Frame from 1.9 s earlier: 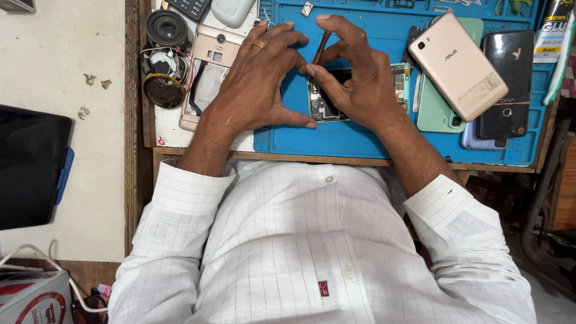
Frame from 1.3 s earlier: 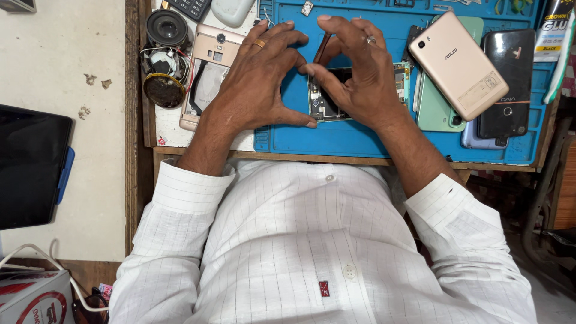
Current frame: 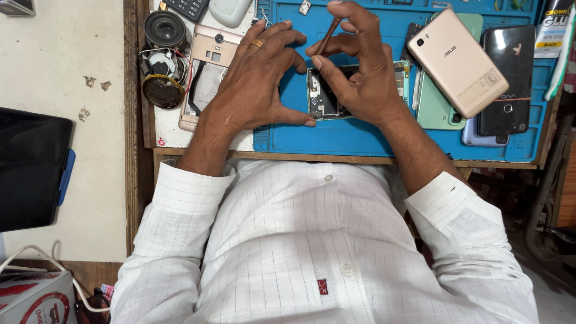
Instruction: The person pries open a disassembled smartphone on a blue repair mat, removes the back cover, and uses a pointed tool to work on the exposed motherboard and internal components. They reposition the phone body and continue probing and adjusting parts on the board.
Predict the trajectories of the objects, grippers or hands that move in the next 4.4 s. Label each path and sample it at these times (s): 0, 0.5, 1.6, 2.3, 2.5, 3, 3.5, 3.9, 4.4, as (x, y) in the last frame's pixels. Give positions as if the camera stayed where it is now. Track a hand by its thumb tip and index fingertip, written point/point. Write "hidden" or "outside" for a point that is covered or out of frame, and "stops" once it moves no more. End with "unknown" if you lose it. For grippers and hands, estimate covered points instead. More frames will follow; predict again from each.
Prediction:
opened green-edged smartphone: (357, 90) (385, 71) (446, 79) (435, 35) (460, 24) (466, 20) (443, 25) (431, 38) (394, 46)
copper-colored precision screwdriver: (326, 39) (359, 14) (446, 21) outside outside outside outside outside (449, 22)
left hand: (310, 128)/(301, 74) (334, 112)/(328, 50) (390, 121)/(389, 64) (367, 87)/(371, 18) (394, 75)/(398, 5) (407, 75)/(411, 2) (387, 78)/(389, 7) (380, 90)/(378, 20) (345, 107)/(341, 37)
right hand: (311, 61)/(334, 17) (342, 39)/outside (420, 43)/outside outside outside outside outside outside (436, 33)/outside

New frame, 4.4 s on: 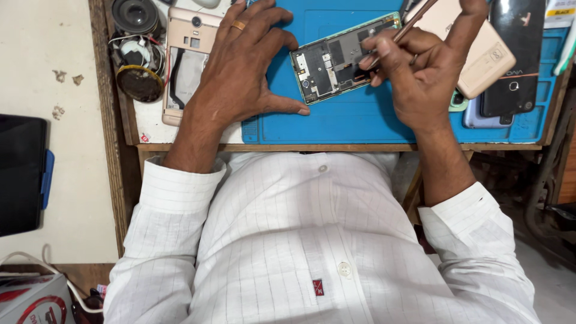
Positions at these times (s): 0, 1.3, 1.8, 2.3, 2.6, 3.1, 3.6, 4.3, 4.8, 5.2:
opened green-edged smartphone: (348, 59) (313, 66) (310, 67) (308, 66) (303, 68) (298, 73) (292, 75) stops
copper-colored precision screwdriver: (402, 31) (301, 70) (283, 83) (268, 94) (261, 99) (262, 96) (255, 96) (248, 102) stops
left hand: (304, 123)/(293, 51) (270, 87)/(255, 58) (266, 87)/(250, 59) (264, 87)/(249, 59) (259, 90)/(244, 61) (254, 94)/(238, 66) (248, 97)/(232, 68) stops
right hand: (390, 43)/outside (293, 85)/(311, 50) (279, 97)/(283, 58) (262, 105)/(262, 82) (260, 111)/(255, 87) (257, 110)/(260, 79) (252, 112)/(249, 76) (246, 118)/(238, 85) (246, 116)/(234, 81) (245, 118)/(232, 82)

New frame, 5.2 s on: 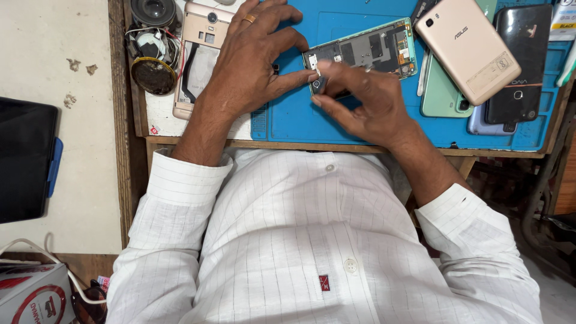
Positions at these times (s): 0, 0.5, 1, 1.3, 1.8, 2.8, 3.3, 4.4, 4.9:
copper-colored precision screwdriver: (323, 83) (323, 79) (326, 78) (328, 76) (329, 79) (326, 79) (330, 73) (333, 74) (331, 80)
left hand: (314, 79)/(301, 53) (308, 63)/(300, 52) (295, 53)/(301, 47) (291, 51)/(301, 45) (290, 52)/(301, 45) (288, 53)/(299, 48) (290, 53)/(300, 47) stops
right hand: (314, 102)/(321, 63) (318, 97)/(326, 56) (321, 96)/(328, 58) (317, 96)/(329, 53) (317, 97)/(333, 53) (320, 99)/(329, 54) (321, 94)/(334, 45) (324, 94)/(340, 47) (317, 100)/(335, 57)

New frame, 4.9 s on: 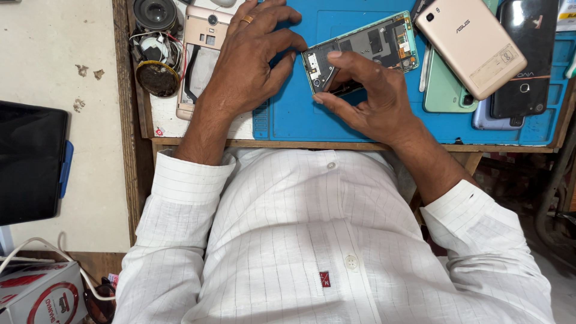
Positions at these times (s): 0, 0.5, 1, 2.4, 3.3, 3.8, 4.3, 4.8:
opened green-edged smartphone: (360, 57) (361, 57) (361, 57) (350, 58) (331, 57) (333, 56) (335, 57) (341, 60)
copper-colored precision screwdriver: (329, 79) (329, 80) (339, 70) (355, 33) (290, 46) (285, 49) (287, 54) (290, 54)
left hand: (292, 57)/(300, 50) (292, 56)/(300, 50) (291, 57)/(300, 51) (282, 57)/(289, 50) (268, 56)/(275, 51) (268, 54)/(276, 49) (271, 57)/(276, 51) (275, 59)/(281, 52)
right hand: (317, 99)/(333, 56) (319, 100)/(331, 59) (332, 85)/(352, 40) (345, 51)/(379, 5) (288, 59)/(295, 23) (284, 64)/(284, 29) (287, 68)/(285, 27) (280, 76)/(286, 29)

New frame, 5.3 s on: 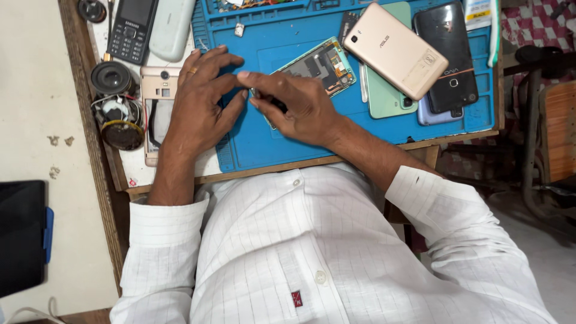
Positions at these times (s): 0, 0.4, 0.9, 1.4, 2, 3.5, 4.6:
opened green-edged smartphone: (304, 83) (312, 84) (318, 79) (314, 79) (287, 84) (279, 87) (278, 87)
copper-colored precision screwdriver: (253, 91) (262, 95) (264, 92) (267, 88) (237, 86) (234, 91) (231, 91)
left hand: (243, 95)/(245, 86) (258, 103)/(258, 90) (286, 137)/(266, 86) (288, 137)/(265, 73) (263, 135)/(233, 88) (259, 138)/(231, 89) (256, 136)/(230, 88)
right hand: (252, 103)/(243, 74) (261, 106)/(253, 77) (267, 105)/(264, 76) (263, 103)/(254, 66) (240, 100)/(228, 67) (235, 113)/(225, 74) (233, 114)/(220, 74)

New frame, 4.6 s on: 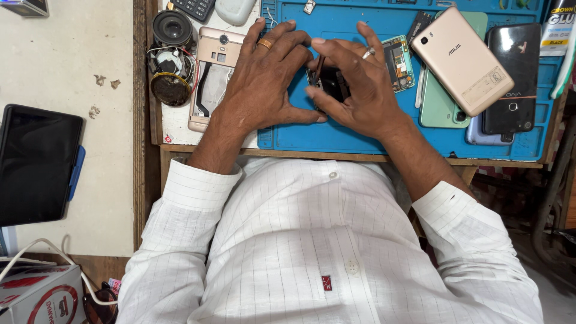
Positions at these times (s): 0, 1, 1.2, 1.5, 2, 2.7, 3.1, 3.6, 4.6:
right hand: (308, 94)/(320, 48) (314, 82)/(333, 37) (315, 82)/(333, 38) (315, 86)/(323, 45) (312, 86)/(325, 47) (311, 90)/(320, 51) (309, 88)/(321, 46) (309, 90)/(325, 45) (313, 86)/(334, 42)

